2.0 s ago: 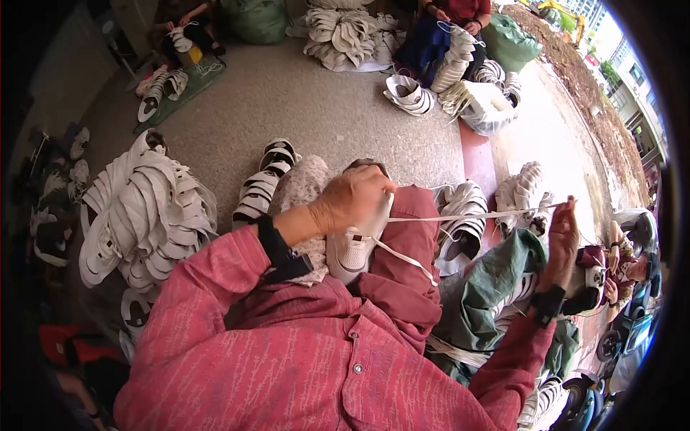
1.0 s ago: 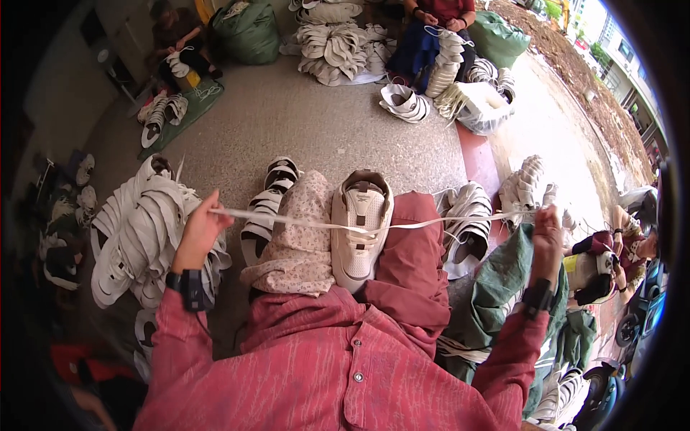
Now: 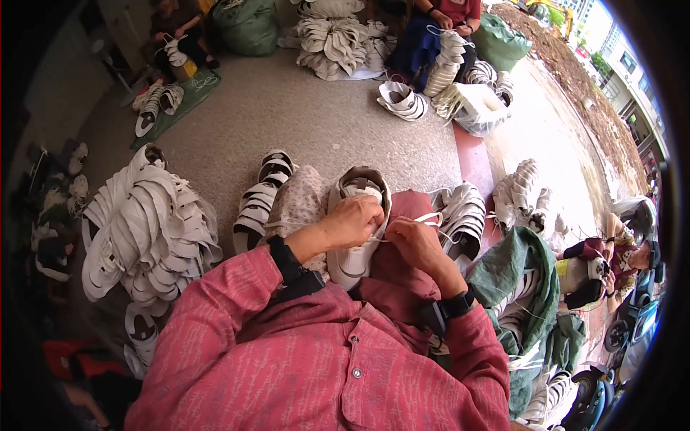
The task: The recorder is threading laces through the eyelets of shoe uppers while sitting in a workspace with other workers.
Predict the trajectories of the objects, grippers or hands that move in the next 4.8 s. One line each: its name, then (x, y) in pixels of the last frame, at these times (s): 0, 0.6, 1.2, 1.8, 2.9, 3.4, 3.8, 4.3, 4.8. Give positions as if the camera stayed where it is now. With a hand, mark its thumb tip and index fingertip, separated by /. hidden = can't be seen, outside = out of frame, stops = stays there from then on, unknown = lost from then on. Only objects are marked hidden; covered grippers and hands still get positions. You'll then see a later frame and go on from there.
white sneaker upper: (356, 246) (377, 202) (378, 218) (369, 215) (368, 218) (362, 235) (360, 229) stops
flat white shoelace: (375, 239) hidden hidden (356, 190) (310, 206) (363, 208) (366, 219) (358, 224) (358, 225)
left hand: (368, 224)/(377, 221) (386, 220)/(389, 216) (397, 217)/(398, 215) (265, 118)/(264, 123) (374, 246)/(371, 191) (369, 252)/(361, 188) (362, 252)/(359, 187) (356, 220)/(360, 200) (193, 205)/(202, 205)
right hand: (392, 235)/(392, 236) (401, 222)/(405, 216) (397, 214)/(400, 208) (394, 216)/(396, 209) (389, 212)/(386, 199) (377, 191)/(381, 189) (409, 165)/(410, 172) (383, 139)/(375, 138) (509, 268)/(513, 270)

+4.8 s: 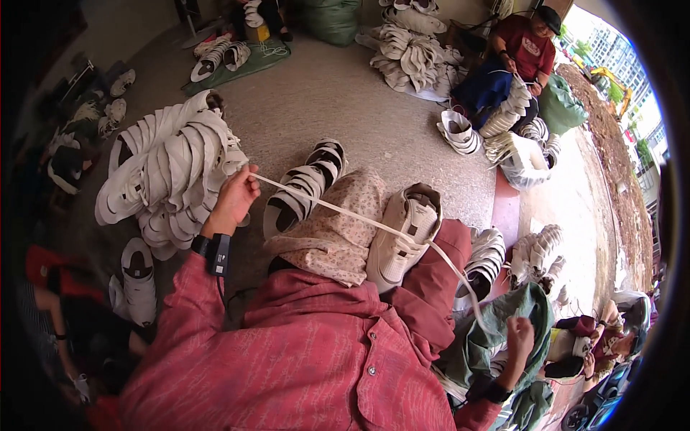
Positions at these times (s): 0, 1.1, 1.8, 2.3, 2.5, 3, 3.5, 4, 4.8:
white sneaker upper: (403, 237) (403, 237) (416, 219) (409, 227) (409, 227) (409, 227) (400, 235) (394, 248) (407, 241)
flat white shoelace: (405, 237) (383, 223) (344, 197) (345, 198) (351, 203) (394, 239) (388, 245) (387, 245) (422, 241)
left hand: (245, 165)/(255, 168) (379, 196)/(374, 193) (408, 234)/(399, 226) (405, 237)/(400, 229) (403, 240)/(395, 236) (387, 234)/(379, 232) (395, 226)/(404, 215) (392, 235)/(401, 222) (401, 231)/(404, 225)
right hand: (516, 317)/(517, 320) (416, 247)/(417, 234) (412, 246)/(407, 233) (418, 246)/(408, 234) (405, 239)/(405, 239) (398, 240)/(397, 241) (405, 243)/(405, 241) (406, 236)/(405, 229) (474, 216)/(469, 211)

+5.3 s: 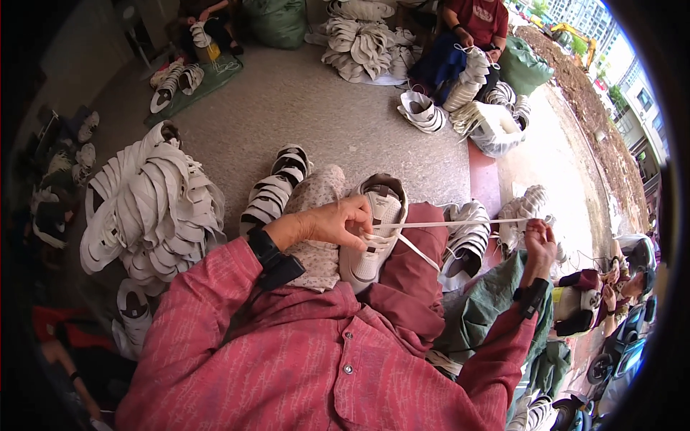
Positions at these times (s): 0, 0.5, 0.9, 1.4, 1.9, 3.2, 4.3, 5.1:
flat white shoelace: (395, 225) (419, 252) (394, 232) (381, 228) (381, 230) (384, 233) (372, 228) (398, 236)
left hand: (362, 250)/(364, 238) (402, 238)/(406, 230) (383, 166)/(374, 182) (234, 171)/(251, 181) (352, 229)/(353, 214) (387, 220)/(389, 218) (359, 243)/(351, 239) (381, 205)/(378, 182)
right hand: (549, 226)/(548, 228) (601, 307)/(605, 312) (588, 271)/(592, 254) (547, 239)/(545, 231) (435, 225)/(433, 221) (404, 234)/(405, 219) (384, 238)/(381, 230) (563, 278)/(559, 266)

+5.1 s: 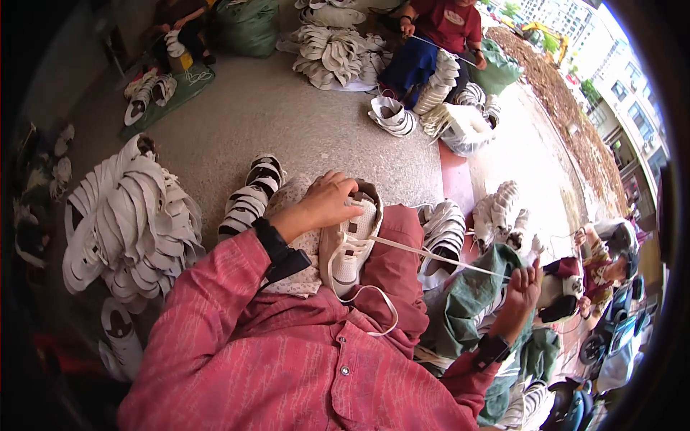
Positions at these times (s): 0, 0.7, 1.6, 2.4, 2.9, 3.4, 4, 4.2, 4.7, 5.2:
flat white shoelace: (375, 239) (346, 248) (346, 252) (339, 257) (352, 238) (340, 229) (333, 254) (333, 255) (330, 268) (335, 227)
left hand: (358, 209)/(353, 187) (343, 223)/(347, 196) (346, 231)/(344, 225) (344, 231)/(343, 222) (323, 207)/(321, 206) (192, 211)/(186, 206) (346, 224)/(343, 214) (345, 226)/(342, 219) (338, 240)/(339, 235) (322, 237)/(330, 232)
right hand: (541, 267)/(537, 256) (373, 236)/(370, 226) (369, 231)/(362, 224) (363, 223)/(364, 223) (378, 227)/(380, 217) (405, 226)/(400, 225) (363, 232)/(364, 228) (362, 234)/(364, 230) (364, 246)/(361, 236) (361, 201)/(366, 196)

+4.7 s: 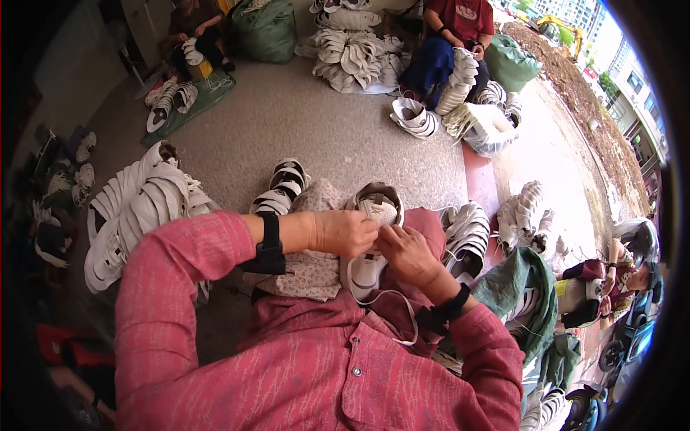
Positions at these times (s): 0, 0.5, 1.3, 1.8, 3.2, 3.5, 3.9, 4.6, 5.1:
flat white shoelace: (351, 272) (356, 231) (359, 255) (359, 255) (361, 243) (359, 221) (350, 223) (352, 257) (372, 255)
left hand: (358, 244)/(359, 239) (342, 241)/(350, 236) (368, 224)/(362, 210) (369, 235)/(366, 215) (365, 220)/(359, 219) (337, 194)/(333, 199) (306, 214)/(307, 195) (349, 241)/(356, 237) (348, 238)/(356, 238)
right hand: (385, 250)/(382, 240) (381, 205)/(387, 200) (397, 211)/(404, 207) (389, 232)/(386, 213) (387, 233)/(380, 216) (376, 236)/(370, 217) (370, 236)/(366, 218) (376, 234)/(372, 219) (375, 230)/(371, 217)

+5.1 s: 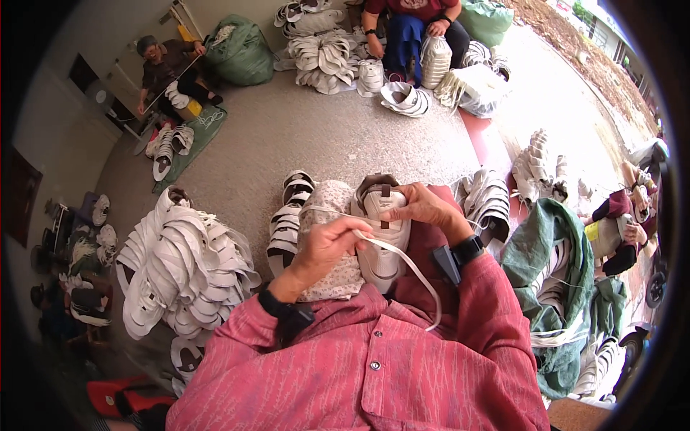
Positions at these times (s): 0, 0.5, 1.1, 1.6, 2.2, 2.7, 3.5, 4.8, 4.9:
flat white shoelace: (384, 245) (316, 236) (361, 242) (374, 228) (377, 226) (376, 223) (356, 264) (358, 241) (358, 241)
left hand: (356, 234)/(364, 232) (109, 247)/(119, 238) (377, 218)/(376, 214) (374, 225)/(370, 224) (375, 224)/(369, 221) (375, 225)/(374, 219) (369, 214)/(371, 206) (183, 125)/(139, 105) (220, 149)/(195, 117)
right hand: (384, 219)/(379, 207) (383, 211)/(377, 205) (386, 210)/(380, 205) (387, 209)/(380, 203) (387, 209)/(381, 205) (390, 218)/(381, 206) (400, 225)/(385, 205) (408, 220)/(388, 202) (408, 220)/(389, 201)

